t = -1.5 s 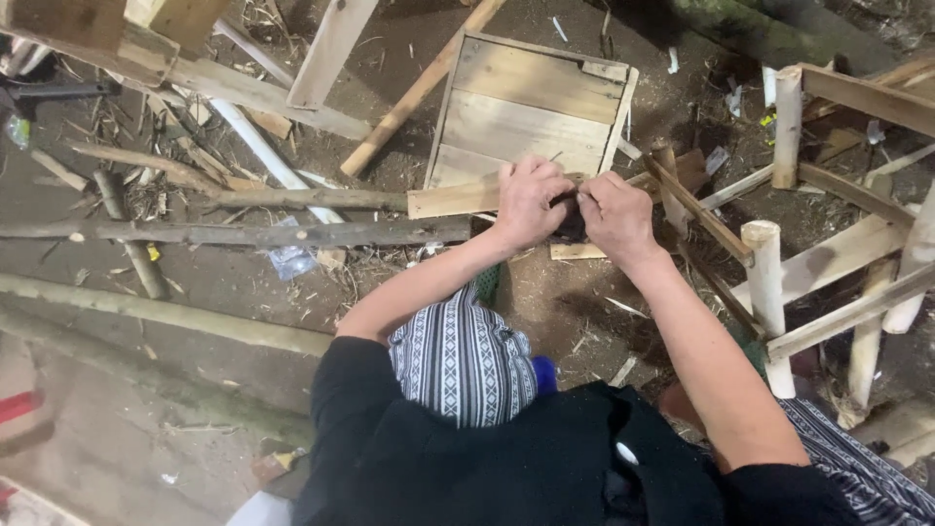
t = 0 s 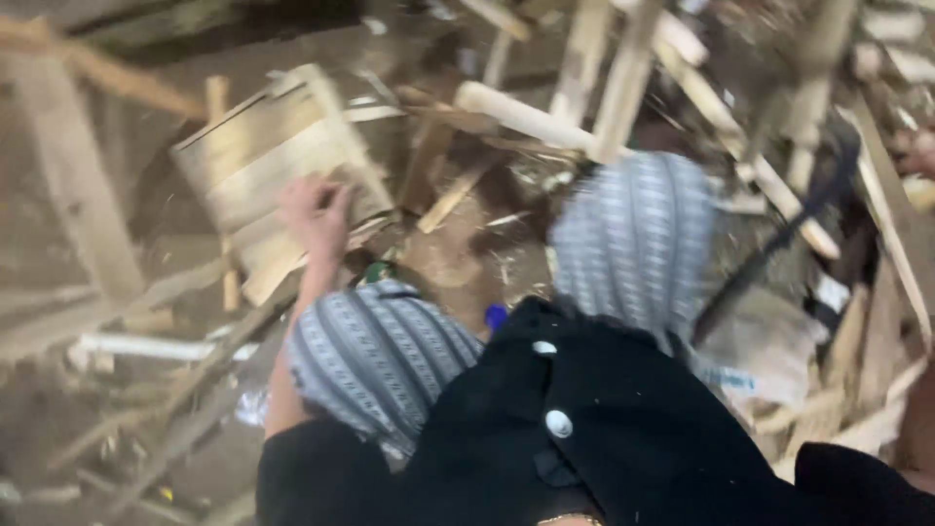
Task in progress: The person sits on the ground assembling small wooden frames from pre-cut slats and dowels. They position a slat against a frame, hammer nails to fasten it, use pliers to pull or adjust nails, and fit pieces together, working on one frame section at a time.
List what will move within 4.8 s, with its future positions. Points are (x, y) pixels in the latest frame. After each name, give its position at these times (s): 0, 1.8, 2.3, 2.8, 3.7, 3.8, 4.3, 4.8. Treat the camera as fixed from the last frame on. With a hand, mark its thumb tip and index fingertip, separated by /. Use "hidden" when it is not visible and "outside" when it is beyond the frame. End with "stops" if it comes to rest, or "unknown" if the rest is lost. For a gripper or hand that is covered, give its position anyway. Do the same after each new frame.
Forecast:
short flat wooden slat: (299, 248) (294, 238) (297, 225) (295, 224) (301, 235) stops
wooden-handled hammer: hidden (779, 246) (666, 189) (396, 53) (361, 179) (363, 180) (364, 180) (371, 181)
left hand: (351, 188)/(340, 193) (351, 177)/(344, 188) (353, 169)/(343, 170) (345, 169)/(338, 170) (350, 186)/(344, 191) stops

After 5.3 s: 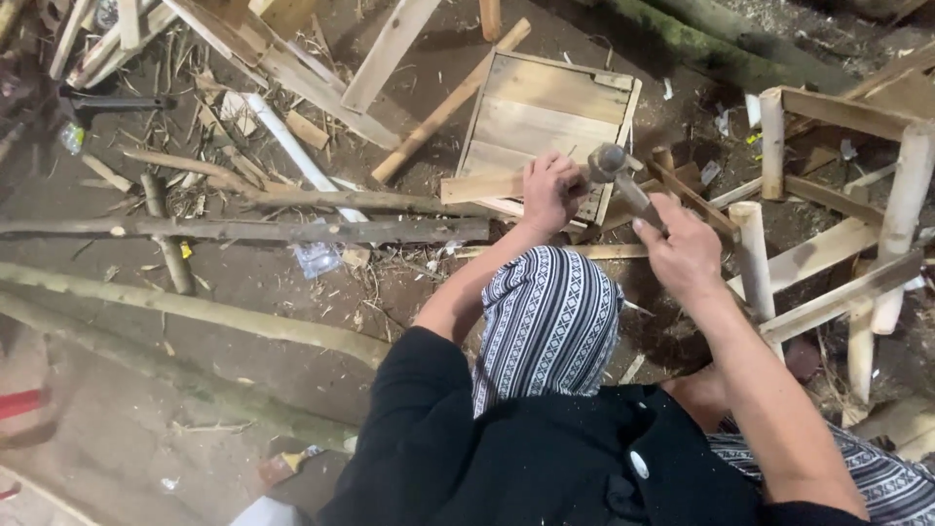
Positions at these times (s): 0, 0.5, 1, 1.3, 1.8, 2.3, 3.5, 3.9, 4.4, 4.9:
short flat wooden slat: (511, 184) (513, 185) (509, 183) (510, 183) (511, 185) (508, 182) (533, 190) stops
wooden-handled hammer: (643, 209) (673, 206) (634, 206) (639, 192) (644, 203) (646, 200) (692, 224) (692, 229) (666, 227) (666, 231)
left hand: (588, 187)/(580, 189) (581, 194)/(581, 168) (579, 194)/(574, 170) (584, 195)/(579, 169) (579, 194)/(576, 167) (578, 193)/(573, 165) (599, 198)/(601, 172) (594, 199)/(593, 173) stops
right hand: (634, 227)/(648, 197) (659, 224)/(667, 199) (627, 225)/(643, 195) (636, 214)/(641, 186) (643, 219)/(645, 197) (639, 217)/(646, 189) (674, 237)/(690, 219) (669, 241)/(686, 221) (643, 241)/(663, 217) (648, 245)/(667, 222)

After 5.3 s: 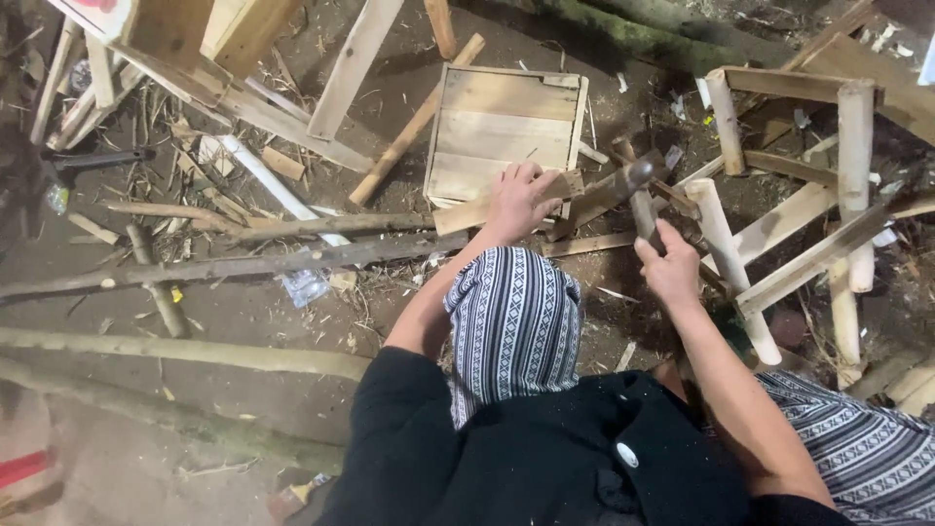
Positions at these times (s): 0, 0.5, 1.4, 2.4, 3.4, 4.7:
wooden-handled hammer: (646, 226) (628, 306) (633, 324) stops
small metal nail: (532, 152) (532, 152) (530, 149) (586, 178) (570, 180) (562, 174)
right hand: (637, 243)/(649, 222) (609, 305)/(609, 280) (541, 154)/(547, 150) (592, 180)/(594, 186) (580, 181)/(581, 189) (572, 173)/(579, 184)

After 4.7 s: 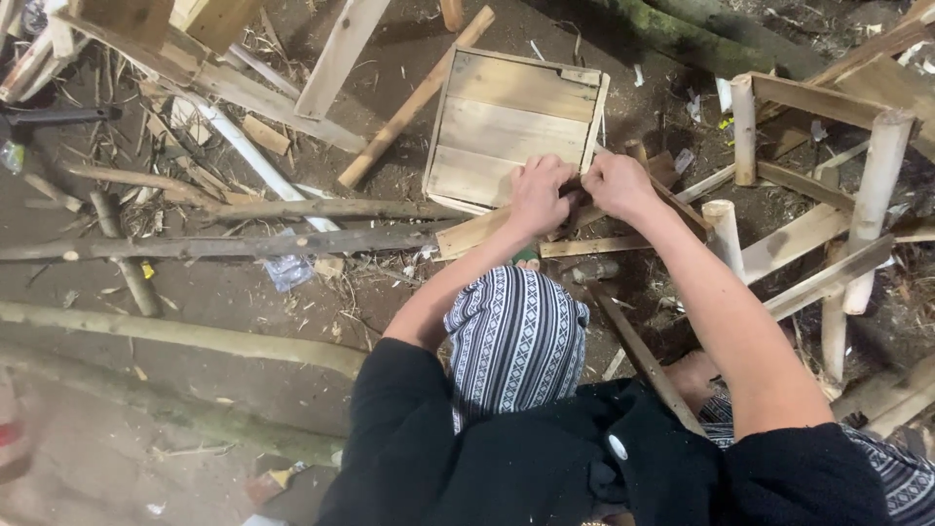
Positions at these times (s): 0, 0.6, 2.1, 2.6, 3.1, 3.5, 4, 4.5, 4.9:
wooden-handled hammer: (636, 348) (636, 348) (633, 346) (641, 339) (687, 268) (663, 248) (651, 244) (652, 243) (644, 247)
right hand: (591, 178)/(597, 189) (587, 175)/(590, 177) (595, 332)/(616, 312) (617, 327)/(620, 311) (660, 290)/(658, 263) (635, 249)/(644, 252) (636, 250)/(646, 233) (640, 248)/(647, 237) (632, 253)/(644, 238)

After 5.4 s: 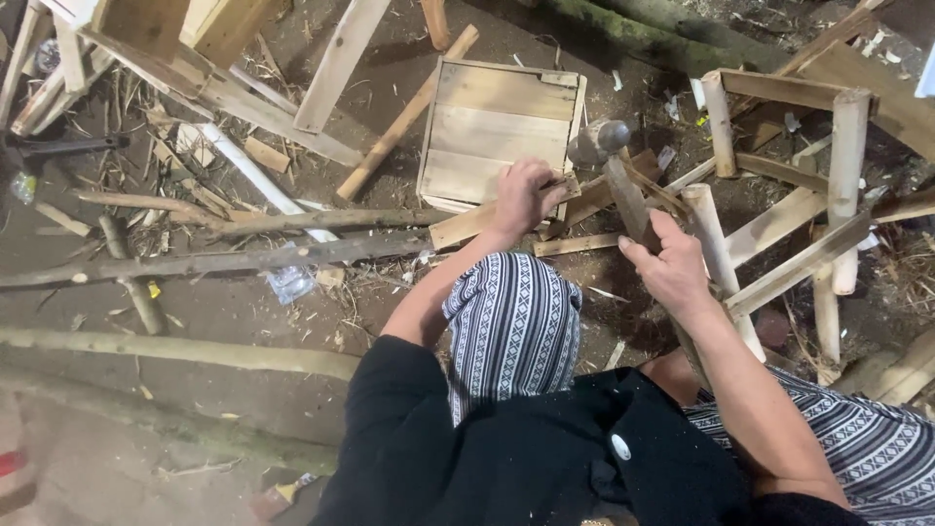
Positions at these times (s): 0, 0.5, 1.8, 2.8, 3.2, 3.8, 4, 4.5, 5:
short flat wooden slat: (503, 213) (505, 214) (504, 210) (506, 204) (506, 204) (503, 181) (505, 183) (502, 178) (496, 175)
wooden-handled hammer: (637, 224) (629, 227) (624, 217) (646, 203) (672, 222) (648, 230) (643, 227) (652, 211) (631, 220)
left hand: (568, 192)/(556, 180) (565, 205)/(559, 184) (562, 207)/(555, 185) (561, 205)/(555, 176) (559, 206)/(554, 176) (549, 201)/(556, 176) stops
right hand: (624, 235)/(634, 219) (617, 248)/(629, 225) (620, 238)/(632, 209) (631, 226)/(637, 199) (655, 238)/(657, 226) (637, 251)/(643, 224) (632, 241)/(641, 212) (641, 228)/(644, 204) (626, 234)/(633, 217)

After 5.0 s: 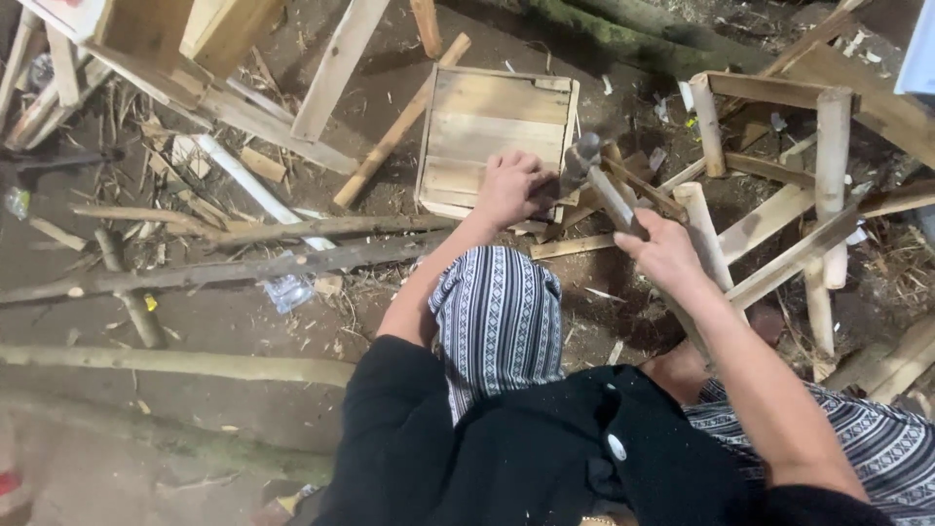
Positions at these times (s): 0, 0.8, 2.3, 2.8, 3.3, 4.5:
short flat wooden slat: (494, 184) (496, 183) (660, 67) (590, 195) (626, 255) (630, 264)
wooden-handled hammer: (625, 222) (639, 215) hidden (848, 469) hidden hidden
small metal nail: hidden hidden hidden (639, 75) (686, 161) hidden
left hand: (550, 207)/(552, 182) (545, 204)/(549, 181) (631, 100)/(648, 44) (593, 95)/(643, 104) (644, 182)/(662, 150) (669, 179)/(680, 167)
right hand: (621, 236)/(627, 220) (626, 231)/(638, 204) unknown

